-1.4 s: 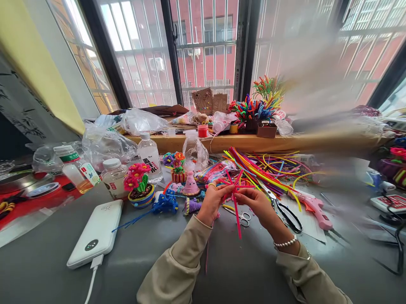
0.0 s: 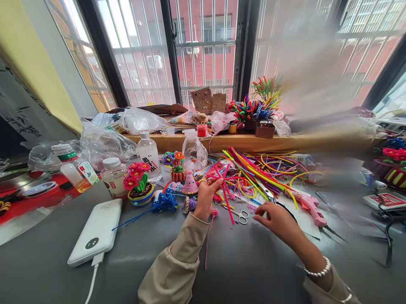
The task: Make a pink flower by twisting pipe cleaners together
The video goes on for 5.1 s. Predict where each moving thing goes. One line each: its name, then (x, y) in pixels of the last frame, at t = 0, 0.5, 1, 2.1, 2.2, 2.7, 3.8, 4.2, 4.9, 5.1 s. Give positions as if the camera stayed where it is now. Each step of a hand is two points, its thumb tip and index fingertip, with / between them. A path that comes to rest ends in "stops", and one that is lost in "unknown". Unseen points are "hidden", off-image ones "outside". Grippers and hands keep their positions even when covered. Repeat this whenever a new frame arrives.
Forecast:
small silver scissors: (239, 215) (243, 218) (247, 197) (248, 203) stops
left hand: (224, 179)/(216, 175) (224, 179)/(215, 176) (224, 179)/(215, 176) (231, 183)/(220, 176) (231, 183)/(220, 176) (229, 182)/(218, 177) (231, 184)/(219, 177) (229, 182)/(217, 177) (230, 182)/(218, 176) (233, 184)/(220, 178)
right hand: (256, 217)/(257, 218) (252, 222)/(249, 222) (246, 199)/(249, 207) (247, 204)/(245, 216) (247, 204)/(246, 216) (244, 202)/(249, 217) (248, 202)/(243, 215) (245, 199)/(248, 215) (247, 204)/(248, 216) (255, 202)/(249, 216)

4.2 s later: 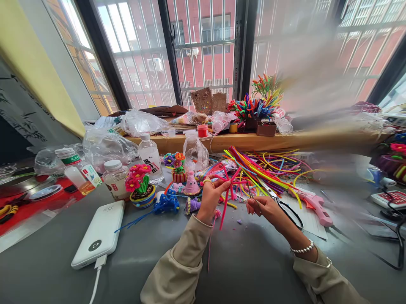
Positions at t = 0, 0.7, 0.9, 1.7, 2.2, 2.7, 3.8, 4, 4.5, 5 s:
pink pipe cleaner bundle: (229, 183) (230, 184) (232, 185) (231, 185) (229, 183) (231, 184) (229, 183) (229, 183) (237, 190) (228, 186)
small silver scissors: (251, 200) (251, 200) (252, 202) (254, 202) (253, 200) (254, 201) (256, 197) (254, 198) (263, 191) (260, 198)
left hand: (231, 182)/(219, 176) (232, 182)/(219, 176) (234, 184)/(222, 177) (234, 185)/(222, 178) (231, 182)/(218, 177) (235, 185)/(222, 178) (232, 183)/(220, 178) (232, 182)/(219, 177) (239, 191)/(226, 182) (232, 184)/(218, 179)
right hand: (247, 199)/(251, 215) (249, 204)/(251, 216) (257, 202)/(252, 216) (257, 206)/(257, 218) (251, 202)/(256, 218) (258, 205)/(255, 218) (261, 202)/(254, 214) (252, 204)/(252, 214) (251, 196)/(252, 197) (247, 200)/(255, 208)

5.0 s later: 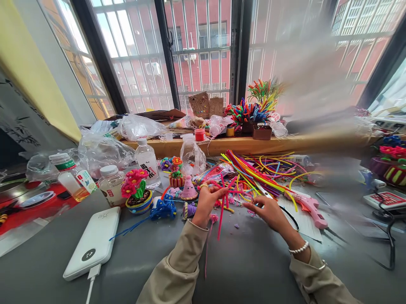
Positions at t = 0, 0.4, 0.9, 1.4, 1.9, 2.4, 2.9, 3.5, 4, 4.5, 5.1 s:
pink pipe cleaner bundle: (225, 190) (226, 189) (228, 191) (228, 190) (229, 192) (227, 189) (221, 185) (234, 194) stops
small silver scissors: (257, 202) (250, 208) (249, 207) (246, 210) (242, 212) (238, 218) stops
left hand: (229, 188)/(215, 183) (229, 187)/(216, 182) (230, 189)/(218, 183) (230, 189)/(220, 184) (231, 191)/(219, 183) (229, 188)/(215, 184) (223, 184)/(213, 184) (236, 191)/(230, 193) (235, 192)/(224, 191) stops
right hand: (245, 204)/(252, 211) (246, 218)/(249, 212) (247, 213)/(249, 208) (242, 215)/(248, 213) (242, 216)/(242, 214) (236, 201)/(234, 210) (237, 203)/(237, 215) (238, 201)/(236, 198) (240, 202)/(234, 198) (239, 202)/(235, 200) (241, 200)/(239, 196)

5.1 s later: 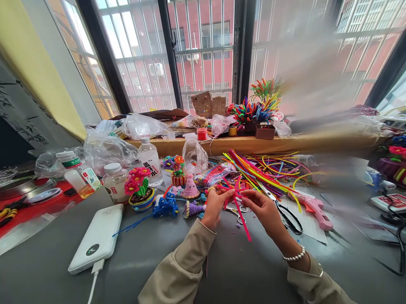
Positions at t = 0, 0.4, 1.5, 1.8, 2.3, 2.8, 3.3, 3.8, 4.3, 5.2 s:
left hand: (236, 189)/(224, 189) (239, 191)/(228, 191) (238, 191)/(227, 188) (239, 191)/(228, 187) (241, 193)/(229, 186) (238, 191)/(227, 186) (239, 193)/(227, 186) (241, 194)/(229, 187) (240, 194)/(228, 187) (241, 195)/(237, 192)

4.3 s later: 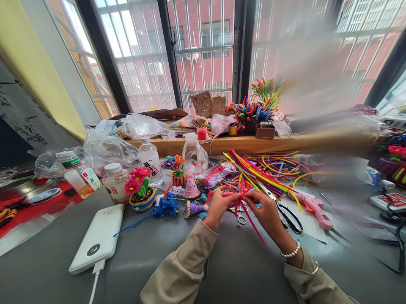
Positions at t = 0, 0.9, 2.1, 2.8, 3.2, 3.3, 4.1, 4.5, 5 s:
left hand: (241, 193)/(228, 187) (241, 195)/(237, 191) (240, 192)/(228, 185) stops
right hand: (244, 197)/(242, 200) (247, 194)/(246, 193) (250, 197)/(244, 194) (248, 200)/(244, 196) (246, 198)/(246, 198) (245, 198)/(247, 199) (248, 191)/(245, 196) (246, 196)/(240, 196) (272, 182)/(270, 186)

